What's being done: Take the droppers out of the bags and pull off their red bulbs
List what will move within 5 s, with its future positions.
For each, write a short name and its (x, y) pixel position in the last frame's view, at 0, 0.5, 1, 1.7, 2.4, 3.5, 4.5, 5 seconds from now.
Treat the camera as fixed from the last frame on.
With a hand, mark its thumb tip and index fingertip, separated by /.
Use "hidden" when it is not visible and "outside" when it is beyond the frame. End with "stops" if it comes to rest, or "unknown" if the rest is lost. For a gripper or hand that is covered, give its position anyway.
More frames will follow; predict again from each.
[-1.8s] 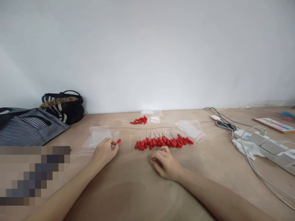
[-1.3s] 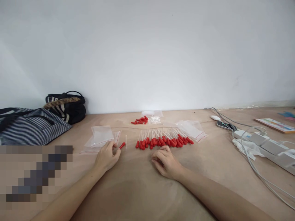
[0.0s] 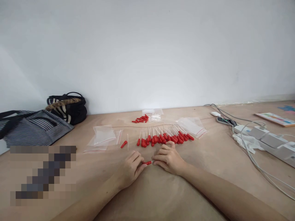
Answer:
red rubber bulb: (148, 163) (149, 161) (150, 161) (121, 141) (120, 144) stops
red rubber bulb: (138, 142) (138, 142) (138, 142) (138, 142) (138, 142) (138, 142) (143, 160) (150, 162)
clear dropper tube: (154, 161) (154, 161) (154, 161) (154, 152) (153, 155) (129, 141) stops
clear dropper tube: (140, 134) (140, 134) (140, 134) (140, 134) (140, 134) (140, 134) (150, 158) (154, 161)
left hand: (145, 163)/(144, 166) (150, 161)/(149, 163) (148, 160)/(146, 166) (122, 143)/(125, 141) (146, 160)/(150, 154) (133, 134)/(132, 134) (144, 157)/(141, 161) (150, 162)/(151, 158)
right hand: (153, 162)/(152, 161) (156, 160)/(154, 161) (156, 161)/(153, 162) (160, 155)/(153, 150) (159, 157)/(158, 160) (157, 159)/(155, 158) (155, 162)/(152, 154) (155, 161)/(153, 161)

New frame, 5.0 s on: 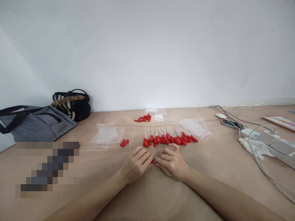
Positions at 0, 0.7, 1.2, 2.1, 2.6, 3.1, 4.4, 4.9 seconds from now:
red rubber bulb: (153, 162) (152, 162) (144, 155) (117, 141) stops
red rubber bulb: hidden hidden hidden hidden hidden hidden (145, 156) (153, 160)
clear dropper tube: (156, 161) (157, 162) (158, 156) (156, 153) (151, 155) (135, 138) hidden hidden
left hand: (152, 162)/(153, 158) (150, 160)/(149, 164) (141, 154)/(144, 154) (137, 151)/(141, 149) (146, 149)/(147, 151) (137, 130)/(137, 127) (142, 157)/(140, 159) (151, 159)/(155, 156)
right hand: (157, 162)/(155, 161) (159, 160)/(157, 163) (163, 157)/(162, 156) (164, 156)/(163, 159) (157, 161)/(156, 160) (161, 160)/(155, 157) (160, 159)/(156, 152) (158, 161)/(156, 156)

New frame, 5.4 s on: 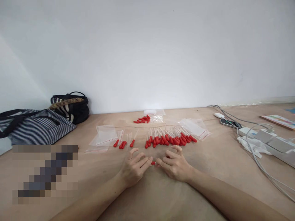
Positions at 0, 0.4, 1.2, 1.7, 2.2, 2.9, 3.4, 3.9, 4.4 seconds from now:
red rubber bulb: (153, 163) (152, 163) (113, 140) stops
red rubber bulb: (132, 143) (132, 143) (132, 143) (132, 143) (132, 143) (132, 143) (132, 143) (139, 142) (140, 139)
clear dropper tube: (157, 163) (157, 163) (160, 148) (156, 158) (125, 137) (128, 145) hidden hidden hidden
clear dropper tube: (136, 135) (136, 135) (136, 135) (136, 135) (136, 135) (136, 134) (138, 133) (137, 136) (141, 131)
left hand: (148, 161)/(153, 159) (146, 162)/(151, 161) (113, 140)/(112, 139) (152, 157)/(154, 159) (126, 125)/(123, 123) (135, 132)/(136, 132) (139, 134)/(134, 138) (137, 133)/(134, 137) (140, 137)/(137, 140)
right hand: (160, 163)/(157, 161) (161, 163)/(160, 162) (167, 153)/(161, 147) (163, 161)/(158, 151) (163, 160)/(159, 147) (164, 161)/(159, 149) stops

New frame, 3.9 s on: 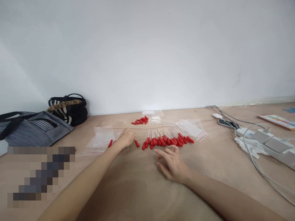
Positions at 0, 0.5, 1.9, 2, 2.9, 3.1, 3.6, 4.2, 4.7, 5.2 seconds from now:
red rubber bulb: (137, 144) (138, 140) (147, 168) (147, 168) (115, 147) stops
red rubber bulb: hidden hidden hidden hidden hidden hidden hidden hidden (146, 141) (145, 163)
clear dropper tube: (135, 138) (138, 133) (153, 168) (153, 168) (153, 156) (152, 163) (130, 142) (130, 146) hidden hidden
left hand: (135, 134)/(132, 139) (138, 138)/(135, 141) (147, 167)/(145, 172) (146, 167)/(144, 171) (130, 155)/(132, 151) (148, 167)/(150, 163) (129, 130)/(131, 131) (137, 132)/(136, 131) (146, 140)/(144, 143) (142, 165)/(141, 168)
right hand: (161, 162)/(155, 152) (161, 162)/(155, 152) (155, 167)/(157, 169) (156, 167)/(157, 169) (161, 160)/(156, 158) (159, 163)/(159, 166) (158, 165)/(155, 160) (159, 165)/(155, 160) (160, 164)/(158, 165) (155, 166)/(153, 159)

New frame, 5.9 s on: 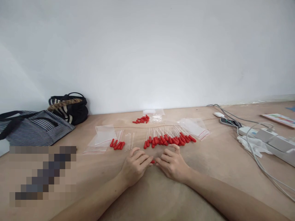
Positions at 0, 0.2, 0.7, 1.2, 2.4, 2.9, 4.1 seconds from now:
red rubber bulb: (153, 161) (153, 163) (152, 164) (117, 141) (115, 143) stops
clear dropper tube: (156, 161) (156, 163) (157, 164) (158, 153) (150, 152) (135, 143) hidden
left hand: (151, 161)/(153, 159) (150, 162)/(152, 162) (146, 162)/(151, 163) (116, 143)/(119, 140) (144, 143)/(143, 144) (141, 129)/(139, 127) (138, 150)/(138, 153)
right hand: (158, 162)/(157, 162) (158, 162)/(159, 165) (159, 164)/(160, 167) (163, 158)/(159, 155) (160, 163)/(156, 152) (162, 164)/(155, 155) (163, 162)/(157, 158)

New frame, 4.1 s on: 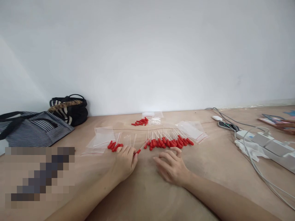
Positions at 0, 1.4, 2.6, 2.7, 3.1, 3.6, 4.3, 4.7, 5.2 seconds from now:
red rubber bulb: (138, 152) (149, 167) (116, 146) stops
clear dropper tube: (144, 145) (154, 166) (154, 163) (153, 163) (134, 141) (132, 142) hidden hidden hidden
left hand: (136, 153)/(136, 156) (144, 163)/(143, 167) (150, 165)/(153, 164) (149, 162)/(151, 164) (130, 133)/(130, 131) (136, 132)/(135, 130) (139, 138)/(138, 142) (145, 140)/(142, 142) (146, 141)/(143, 147)
right hand: (160, 165)/(154, 160) (159, 166)/(160, 167) (160, 164)/(155, 158) (159, 165)/(154, 157) (159, 166)/(154, 154) (160, 166)/(154, 155) stops

